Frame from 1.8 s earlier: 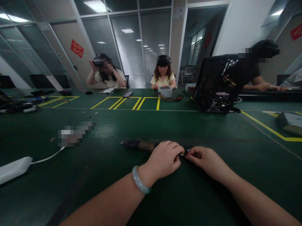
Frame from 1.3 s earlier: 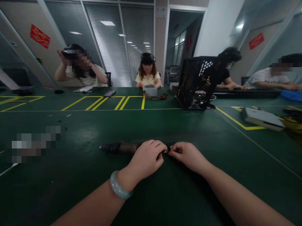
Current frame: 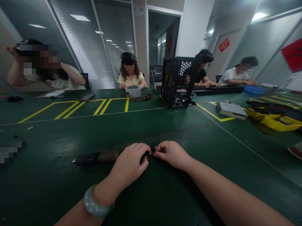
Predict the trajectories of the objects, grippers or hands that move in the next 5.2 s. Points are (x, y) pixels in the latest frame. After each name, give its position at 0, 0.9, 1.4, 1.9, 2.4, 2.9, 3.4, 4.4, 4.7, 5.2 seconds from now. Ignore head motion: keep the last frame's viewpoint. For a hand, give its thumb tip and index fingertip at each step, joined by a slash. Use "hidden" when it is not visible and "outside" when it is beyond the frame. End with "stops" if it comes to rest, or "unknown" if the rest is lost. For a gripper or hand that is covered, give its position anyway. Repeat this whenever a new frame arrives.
left hand: (146, 157)/(151, 152) (145, 157)/(150, 152) (145, 157)/(150, 153) (150, 155)/(150, 153) (149, 152)/(152, 150) (148, 151)/(151, 151) (148, 156)/(151, 153) stops

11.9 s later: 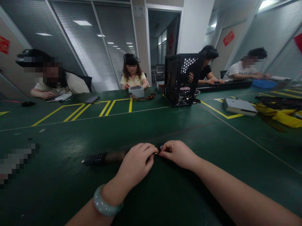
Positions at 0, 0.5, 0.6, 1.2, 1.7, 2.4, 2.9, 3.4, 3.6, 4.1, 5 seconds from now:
black electric screwdriver: (125, 156) (125, 155) (125, 156) (126, 157) (125, 158) (121, 165) (109, 184) (112, 182) stops
left hand: (152, 156)/(158, 152) (152, 156)/(157, 152) (152, 156)/(157, 152) (153, 157)/(158, 153) (153, 159)/(158, 155) (151, 169)/(155, 165) (146, 189)/(151, 181) (145, 183)/(148, 175) (144, 181)/(148, 175) (144, 184)/(148, 177) (144, 184)/(148, 178)
right hand: (160, 154)/(162, 156) (160, 154)/(162, 156) (160, 154)/(162, 156) (160, 155)/(163, 156) (160, 156)/(163, 156) (159, 161)/(162, 161) (155, 177)/(159, 176) stops

